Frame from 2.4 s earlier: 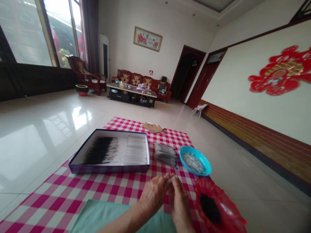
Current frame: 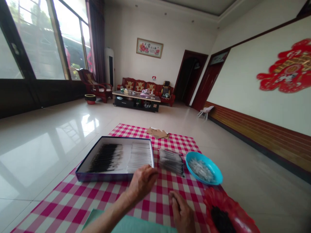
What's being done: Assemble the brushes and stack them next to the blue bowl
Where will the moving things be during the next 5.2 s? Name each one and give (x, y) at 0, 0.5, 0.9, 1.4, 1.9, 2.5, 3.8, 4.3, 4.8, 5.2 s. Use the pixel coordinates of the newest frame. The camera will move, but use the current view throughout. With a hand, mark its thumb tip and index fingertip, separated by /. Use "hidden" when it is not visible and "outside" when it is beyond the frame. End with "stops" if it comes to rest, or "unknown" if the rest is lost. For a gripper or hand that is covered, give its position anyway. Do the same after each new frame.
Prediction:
clear capped pen: hidden hidden hidden hidden hidden hidden hidden (180, 177) (188, 183) (181, 182)
left hand: (156, 175)/(158, 177) (163, 198)/(164, 203) (163, 199)/(164, 203) (164, 199)/(164, 204) (163, 199)/(164, 203) (162, 197)/(164, 202) (160, 192)/(162, 191) (169, 196)/(170, 199) (172, 199)/(174, 201) (168, 178)/(171, 177)
right hand: (175, 200)/(171, 193) (168, 155)/(169, 150) (167, 160)/(168, 155) (167, 170)/(168, 162) (167, 178)/(167, 169) (170, 181)/(165, 175) (173, 193)/(167, 186) (184, 186)/(182, 178) (191, 192)/(191, 184) (187, 191)/(185, 183)

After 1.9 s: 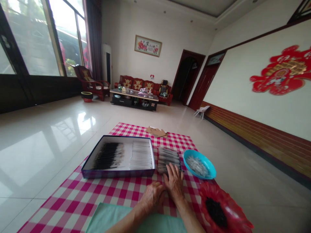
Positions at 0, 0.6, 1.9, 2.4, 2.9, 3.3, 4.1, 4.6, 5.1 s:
clear capped pen: hidden hidden hidden (178, 172) (186, 177) (180, 177) (175, 203) hidden hidden
left hand: (163, 191)/(164, 195) (163, 190)/(164, 194) (161, 186)/(163, 185) (169, 189)/(169, 191) (171, 192)/(173, 193) (167, 173)/(170, 172) (152, 189)/(153, 184) (151, 186)/(152, 182) unknown
right hand: (166, 173)/(166, 165) (169, 176)/(165, 170) (172, 186)/(167, 180) (182, 180)/(180, 173) (188, 185)/(188, 178) (185, 184)/(183, 177) (186, 201)/(178, 190) (175, 182)/(169, 180) (174, 169)/(169, 167)

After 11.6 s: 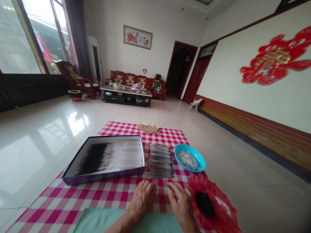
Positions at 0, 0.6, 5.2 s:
clear pen: (147, 190) (145, 191) (156, 190)

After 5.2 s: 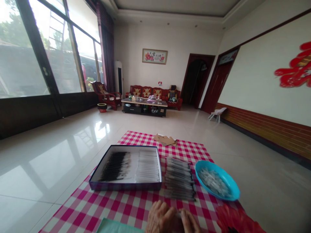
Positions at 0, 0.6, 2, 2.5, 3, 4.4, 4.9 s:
clear pen: (174, 213) (176, 216) (175, 214) (177, 218) (176, 216) (185, 221) (184, 220)
left hand: (174, 218)/(174, 217) (172, 221)/(176, 223) (173, 217)/(175, 220) (173, 217)/(173, 223) (172, 217)/(174, 222) (183, 220)/outside (183, 222)/outside

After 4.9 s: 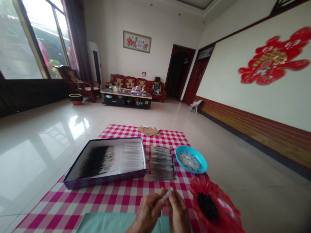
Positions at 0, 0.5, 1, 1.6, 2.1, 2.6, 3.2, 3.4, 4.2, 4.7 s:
clear pen: (166, 195) (161, 203) (159, 202) (143, 171) (134, 166) hidden hidden hidden hidden hidden
small clear pen cap: (170, 190) (201, 164) hidden hidden hidden hidden hidden hidden hidden hidden
clear pen with black refill: hidden hidden hidden hidden hidden hidden (158, 179) (156, 189) (159, 191) (161, 190)
left hand: (165, 197)/(165, 209) (159, 204)/(163, 216) (158, 206)/(161, 210) (141, 175)/(144, 176) (133, 167)/(137, 165) (119, 164)/(121, 163) (137, 177)/(142, 175) (146, 194)/(150, 196) (151, 195)/(156, 194) (155, 191)/(158, 192)
right hand: (170, 193)/(165, 191) (202, 164)/(199, 160) (197, 156)/(196, 153) (168, 194)/(165, 189) (167, 194)/(164, 190) (167, 194)/(164, 190) (166, 189)/(160, 181) (165, 191)/(161, 183) (166, 193)/(164, 187) (168, 189)/(168, 188)

